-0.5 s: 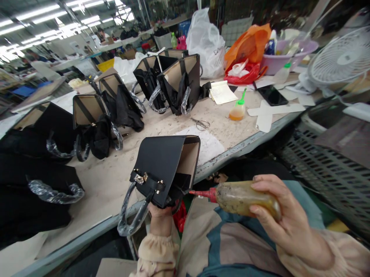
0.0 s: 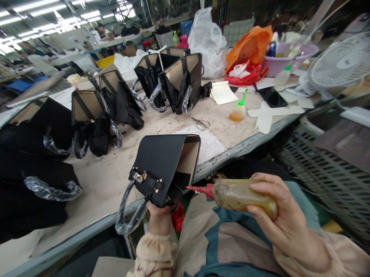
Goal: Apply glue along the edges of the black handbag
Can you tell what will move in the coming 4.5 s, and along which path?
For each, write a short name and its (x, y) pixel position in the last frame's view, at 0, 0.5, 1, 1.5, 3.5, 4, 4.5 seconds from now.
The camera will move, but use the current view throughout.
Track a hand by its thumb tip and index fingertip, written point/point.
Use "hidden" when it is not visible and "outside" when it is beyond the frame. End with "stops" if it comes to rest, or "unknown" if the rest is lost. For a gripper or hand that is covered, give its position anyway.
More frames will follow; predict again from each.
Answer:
glue bottle with red nozzle: (240, 195) (237, 199) (235, 199) (241, 196) (233, 194) stops
right hand: (251, 202)/(252, 186) (246, 205)/(245, 191) (242, 204)/(244, 192) (251, 203)/(250, 185) (242, 200)/(241, 190) (243, 201)/(242, 192) (239, 199)/(237, 193)

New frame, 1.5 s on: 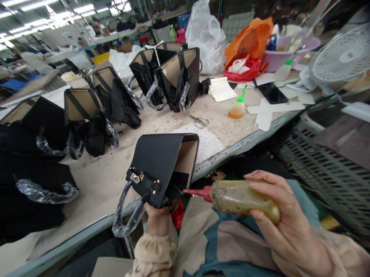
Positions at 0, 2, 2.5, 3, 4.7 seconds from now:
glue bottle with red nozzle: (240, 198) (232, 196) (232, 197) (231, 194) (230, 163)
right hand: (250, 205)/(249, 186) (241, 202)/(240, 192) (242, 203)/(241, 193) (237, 201)/(235, 194) (234, 172)/(235, 164)

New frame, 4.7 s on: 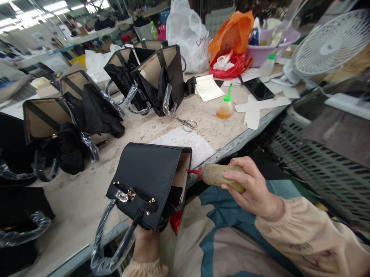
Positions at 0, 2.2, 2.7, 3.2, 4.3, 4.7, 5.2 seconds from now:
black handbag: (150, 185) hidden (149, 162) hidden (181, 133) (182, 131) (187, 124)
glue bottle with red nozzle: (220, 175) (221, 161) (226, 155) (226, 154) (237, 153) (238, 149) (237, 144)
right hand: (225, 184)/(224, 177) (225, 161)/(225, 154) (228, 156)/(228, 149) (226, 157)/(225, 151) (239, 154)/(240, 148) (239, 152)/(240, 145) (238, 149)/(239, 143)

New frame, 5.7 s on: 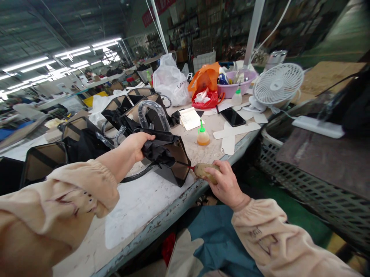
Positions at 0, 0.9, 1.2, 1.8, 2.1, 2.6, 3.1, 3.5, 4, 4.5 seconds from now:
black handbag: (165, 156) (170, 151) stops
glue bottle with red nozzle: (205, 172) (210, 160) (210, 164) (212, 160) (214, 158) (210, 165) (211, 162) (211, 168) (209, 166) (210, 161)
left hand: (156, 139)/(159, 136) (164, 132)/(167, 128) (165, 130)/(166, 127) (164, 130)/(166, 126) (164, 131)/(167, 128) (167, 131)/(169, 126) stops
right hand: (207, 175)/(205, 171) (212, 164)/(212, 159) (211, 167)/(211, 161) (214, 163)/(214, 157) (216, 162)/(216, 157) (212, 167)/(210, 163) (213, 165)/(212, 159) (212, 170)/(212, 164) (210, 170)/(209, 165) (212, 163)/(211, 158)

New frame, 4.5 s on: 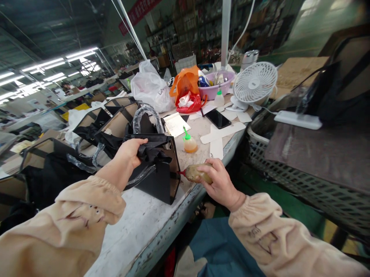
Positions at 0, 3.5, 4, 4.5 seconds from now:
glue bottle with red nozzle: (197, 174) (203, 154) (203, 141) (204, 150)
right hand: (199, 176)/(198, 170) (206, 156)/(205, 150) (206, 144)/(206, 137) (206, 151)/(206, 144)

